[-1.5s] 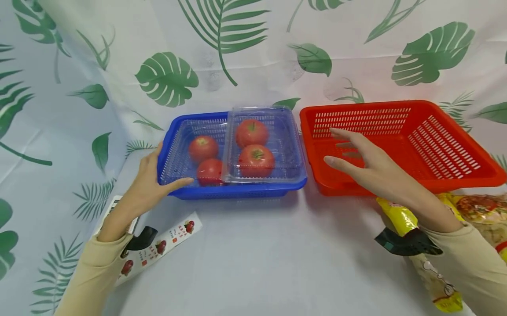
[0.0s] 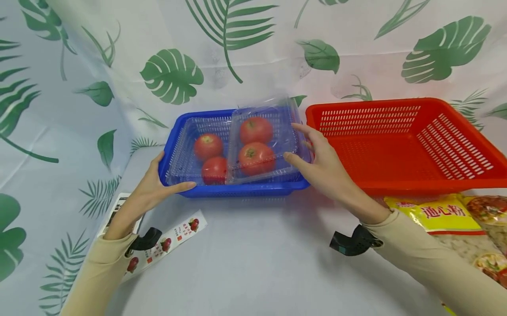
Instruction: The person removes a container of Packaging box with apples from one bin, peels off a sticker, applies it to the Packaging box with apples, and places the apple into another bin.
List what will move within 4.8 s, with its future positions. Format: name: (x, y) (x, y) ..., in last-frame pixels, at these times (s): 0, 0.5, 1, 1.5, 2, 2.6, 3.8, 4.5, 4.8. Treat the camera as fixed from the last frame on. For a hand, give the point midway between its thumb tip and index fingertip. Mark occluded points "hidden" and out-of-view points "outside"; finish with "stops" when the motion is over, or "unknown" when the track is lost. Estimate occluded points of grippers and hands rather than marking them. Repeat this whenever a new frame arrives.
clear plastic box with two apples: (265, 140) (266, 141) (265, 133) (264, 132) (270, 132) (277, 171) (284, 257) (280, 264) (281, 256)
right hand: (298, 139) (306, 145) (293, 129) (295, 126) (303, 126) (338, 150) (339, 218) (328, 219) (331, 210)

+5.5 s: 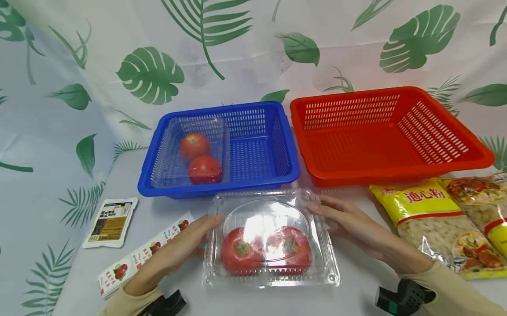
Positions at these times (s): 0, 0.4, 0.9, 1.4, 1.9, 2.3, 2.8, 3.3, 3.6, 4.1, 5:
white strip of apple stickers: (146, 254) (146, 254) (146, 254) (146, 254) (146, 254) (152, 250) (151, 257) (152, 263) (162, 261) (211, 229) (243, 242)
apple label sticker: (177, 228) (177, 228) (177, 228) (177, 228) (177, 228) (177, 228) (171, 229) (172, 228) (181, 226) (224, 188) (255, 204)
left hand: (231, 215) (233, 213) (232, 214) (226, 212) (188, 219) (174, 232) (171, 238) (175, 241) (187, 245) (232, 217) (261, 213)
right hand: (319, 200) (317, 198) (315, 196) (315, 194) (317, 194) (316, 194) (316, 194) (317, 194) (322, 194) (291, 213) (268, 213)

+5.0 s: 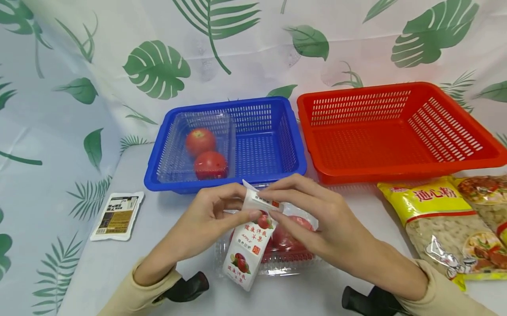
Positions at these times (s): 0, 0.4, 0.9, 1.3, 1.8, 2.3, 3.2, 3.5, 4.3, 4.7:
white strip of apple stickers: (250, 239) (250, 237) (248, 237) (235, 230) (181, 229) (177, 252) (183, 243) (185, 231) stops
apple label sticker: (262, 200) (257, 199) (265, 193) (264, 189) (272, 188) (273, 196) (272, 201) (273, 203) (260, 215) (258, 209)
left hand: (268, 210) (267, 208) (267, 211) (246, 220) (190, 223) (191, 239) (196, 227) (197, 220) (263, 215) (268, 201)
right hand: (275, 209) (269, 204) (276, 196) (282, 189) (293, 187) (294, 191) (290, 197) (290, 199) (277, 215) (269, 226)

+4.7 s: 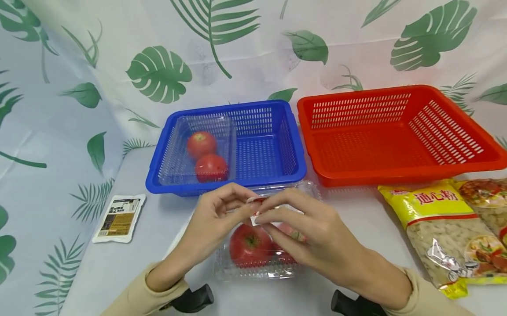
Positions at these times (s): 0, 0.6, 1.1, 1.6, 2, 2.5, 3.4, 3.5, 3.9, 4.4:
apple label sticker: (257, 211) (268, 221) (267, 225) (269, 225) (269, 224) stops
left hand: (267, 203) (273, 215) (273, 223) (272, 223) (272, 224) (270, 223) (268, 210) (269, 208) (266, 203) (262, 212)
right hand: (268, 228) (277, 213) (276, 222) (277, 223) (277, 223) (278, 219) (271, 211) (271, 208) (275, 202) (289, 206)

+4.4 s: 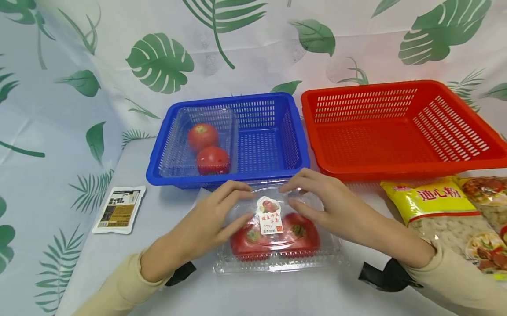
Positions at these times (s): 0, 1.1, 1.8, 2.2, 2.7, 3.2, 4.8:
clear plastic box with two apples: (276, 227) (276, 227) (276, 227) (276, 227) (276, 227) (279, 228) (291, 205)
apple label sticker: (269, 216) (269, 216) (269, 216) (269, 216) (269, 216) (273, 222) (281, 188)
left hand: (264, 207) (268, 234) (269, 247) (246, 217) (231, 209) (238, 215) (244, 186)
right hand: (292, 201) (288, 230) (292, 240) (329, 205) (344, 198) (335, 202) (349, 187)

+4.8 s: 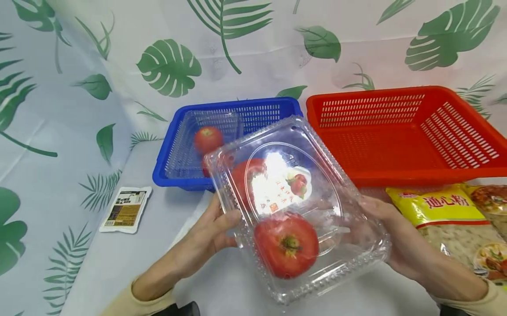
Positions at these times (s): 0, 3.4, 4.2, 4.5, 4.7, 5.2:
clear plastic box with two apples: (293, 207) (421, 133) (418, 135) (418, 134) (418, 133) (436, 134)
apple label sticker: (284, 190) (420, 122) (417, 125) (419, 124) (419, 124) (423, 123)
left hand: (247, 188) (344, 157) (343, 157) (343, 159) (337, 164) (256, 173)
right hand: (353, 192) (457, 134) (449, 145) (450, 143) (429, 146) (344, 156)

